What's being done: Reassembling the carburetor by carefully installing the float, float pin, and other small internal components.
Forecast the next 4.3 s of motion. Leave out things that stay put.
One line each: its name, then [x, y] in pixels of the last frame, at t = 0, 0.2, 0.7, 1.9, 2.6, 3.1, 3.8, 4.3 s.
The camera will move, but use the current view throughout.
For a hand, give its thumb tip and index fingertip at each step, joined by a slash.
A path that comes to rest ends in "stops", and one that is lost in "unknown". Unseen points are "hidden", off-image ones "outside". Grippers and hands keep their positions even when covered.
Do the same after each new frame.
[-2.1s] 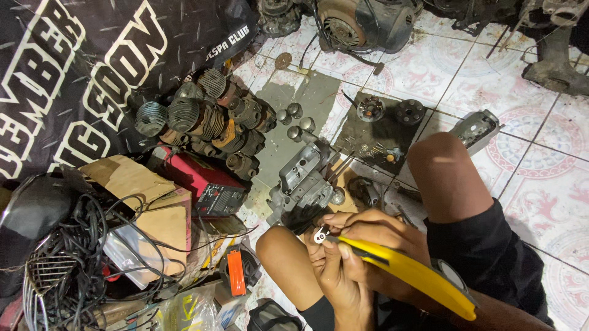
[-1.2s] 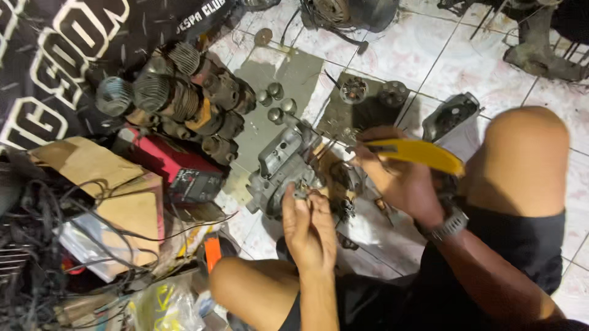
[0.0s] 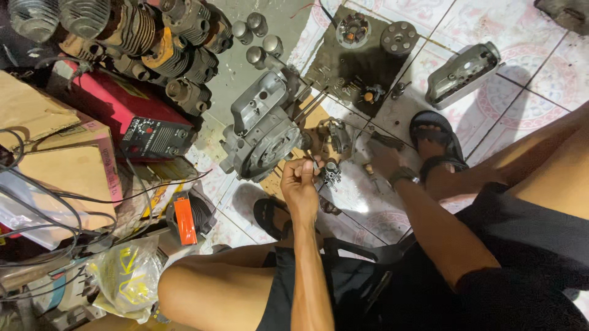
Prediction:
gray carburetor body: [331, 172] [331, 172] [331, 172] [323, 170] [268, 155] [250, 178] [241, 184] [240, 183]
small metal carburetor slide and cap assembly: [308, 162] [321, 154] [332, 157] [350, 153] [328, 121] [302, 184] [290, 196] [303, 172]
left hand: [309, 161]/[310, 163] [319, 154]/[321, 153] [324, 154]/[335, 161] [330, 170]/[317, 174] [266, 140]/[256, 120] [238, 159]/[245, 138] [228, 169]/[240, 150] [234, 169]/[223, 146]
right hand: [367, 158]/[371, 158] [329, 150]/[329, 154] [335, 160]/[329, 149] [351, 153]/[350, 148] [342, 132]/[344, 113] [299, 193]/[303, 168] [290, 206]/[292, 189] [312, 183]/[305, 165]

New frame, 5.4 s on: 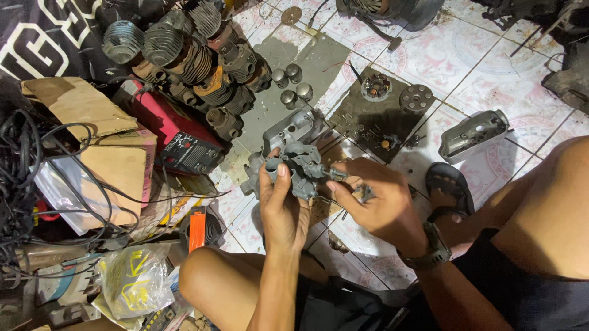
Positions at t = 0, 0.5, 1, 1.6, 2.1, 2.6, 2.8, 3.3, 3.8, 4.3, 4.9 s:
gray carburetor body: [296, 168] [299, 171] [303, 189] [306, 203] [305, 200] [305, 199] [307, 199] [309, 195] [309, 195] [356, 183] [586, 147]
small metal carburetor slide and cap assembly: [335, 174] [329, 174] [340, 173] [343, 187] [340, 184] [342, 179] [344, 180] [346, 178] [346, 179] [403, 166] outside
left hand: [280, 166]/[277, 152] [290, 174]/[279, 154] [317, 215]/[276, 188] [324, 235]/[276, 206] [323, 233]/[274, 204] [323, 228]/[276, 201] [326, 229]/[279, 201] [328, 226]/[282, 199] [327, 226]/[280, 197] [371, 226]/[319, 180] outside/[524, 130]
right hand: [336, 185]/[333, 164] [331, 183]/[328, 164] [342, 184]/[353, 173] [349, 194]/[356, 171] [342, 197]/[351, 172] [344, 188]/[346, 167] [350, 187]/[347, 169] [355, 186]/[347, 168] [358, 182]/[348, 168] [418, 176]/[420, 149] outside

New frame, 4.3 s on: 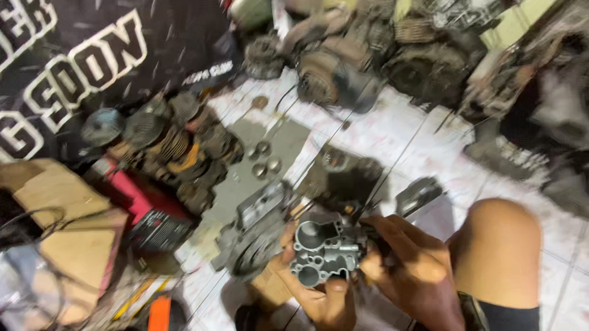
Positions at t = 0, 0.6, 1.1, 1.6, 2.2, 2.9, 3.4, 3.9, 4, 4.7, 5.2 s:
gray carburetor body: [323, 251] [471, 214] [356, 229] [301, 255] [292, 261] [293, 263] [294, 263] [294, 263] [294, 262] [283, 257] [288, 265]
small metal carburetor slide and cap assembly: [359, 234] [535, 213] [390, 218] [331, 238] [318, 241] [317, 244] [319, 243] [318, 246] [318, 245] [306, 244] hidden
left hand: [337, 287]/[294, 250] [484, 247]/[434, 203] [368, 252]/[324, 222] [315, 279]/[275, 251] [304, 283]/[266, 263] [302, 285]/[266, 263] [305, 285]/[267, 261] [305, 286]/[267, 260] [305, 285]/[268, 258] [280, 274]/[257, 256] [277, 274]/[260, 267]
right hand: [371, 241]/[369, 220] [537, 231]/[534, 204] [393, 229]/[394, 206] [340, 243]/[331, 228] [325, 257]/[319, 230] [323, 254]/[317, 234] [329, 252]/[326, 231] [328, 255]/[319, 236] [323, 255]/[317, 236] [321, 258]/[308, 232] [406, 184]/[396, 183]

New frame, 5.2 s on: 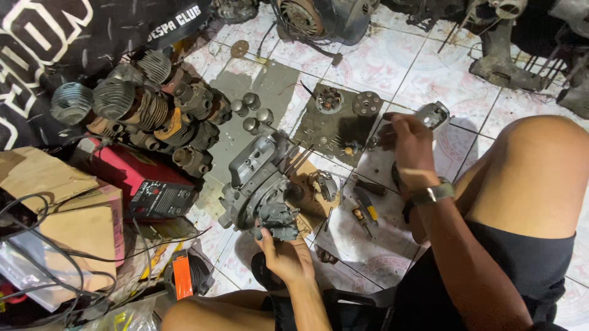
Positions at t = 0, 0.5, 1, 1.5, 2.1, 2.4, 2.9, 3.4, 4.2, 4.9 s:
gray carburetor body: [278, 222] [296, 209] [298, 205] [294, 203] [292, 199] [288, 200] [272, 230] [275, 235] stops
left hand: [265, 232]/[250, 226] [282, 216]/[280, 201] [284, 210]/[286, 197] [277, 207]/[282, 198] [276, 206]/[277, 196] [271, 206]/[278, 195] [248, 242]/[263, 217] [254, 252]/[262, 227] [259, 251]/[265, 227] [261, 249]/[262, 227]
right hand: [394, 118]/[383, 119] [381, 155]/[373, 154] [355, 170]/[354, 169] [350, 155]/[349, 155] [346, 143]/[347, 144] [334, 139]/[340, 142] [299, 186]/[292, 185] [282, 229]/[277, 224] [283, 228]/[281, 227] [278, 225]/[285, 219]

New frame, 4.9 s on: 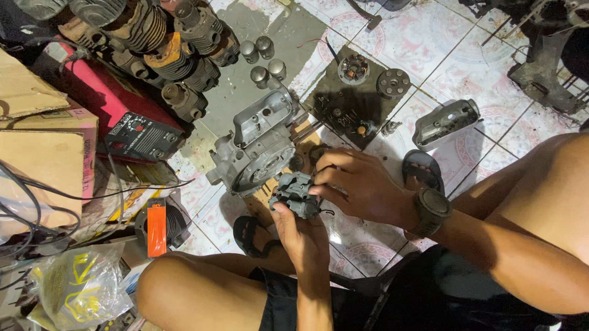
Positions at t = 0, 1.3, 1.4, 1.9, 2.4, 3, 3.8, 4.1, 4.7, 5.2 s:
gray carburetor body: [295, 195] [288, 195] [286, 194] [279, 196] [275, 201] [278, 198] stops
yellow-handled screwdriver: [356, 202] [356, 202] [356, 202] [349, 191] [347, 165] [336, 191] [326, 189] [326, 190] [329, 191] [330, 188]
left hand: [276, 208]/[277, 185] [266, 202]/[266, 187] [265, 206]/[266, 191] [256, 205]/[264, 186] [251, 204]/[262, 192] [252, 205]/[269, 190] [258, 203]/[276, 190] [257, 202]/[275, 191] [253, 201]/[267, 189] [253, 203]/[265, 189]
right hand: [311, 188]/[319, 183] [335, 156]/[344, 162] [352, 184]/[348, 177] [357, 206]/[352, 200] [358, 174]/[351, 163] [346, 198]/[331, 183] [336, 193]/[330, 191] [337, 192]/[332, 190] [333, 200]/[329, 188] [331, 201]/[327, 183]

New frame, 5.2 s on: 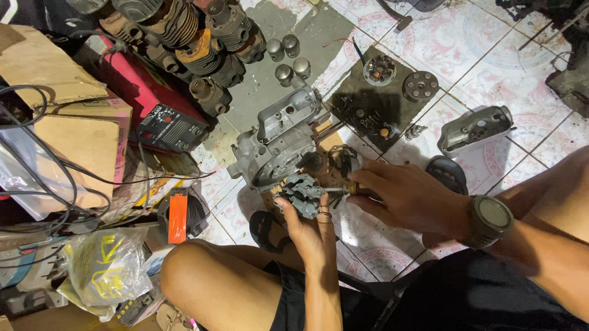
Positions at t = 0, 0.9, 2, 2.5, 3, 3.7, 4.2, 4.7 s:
left hand: [275, 198]/[287, 186] [278, 196]/[290, 185] [277, 197]/[290, 185] [279, 195]/[293, 184] [290, 198]/[310, 186] stops
right hand: [353, 201]/[350, 183] [353, 206]/[352, 190] [353, 202]/[347, 181] [354, 208]/[351, 190] [351, 200]/[345, 187] [355, 189]/[349, 172] stops

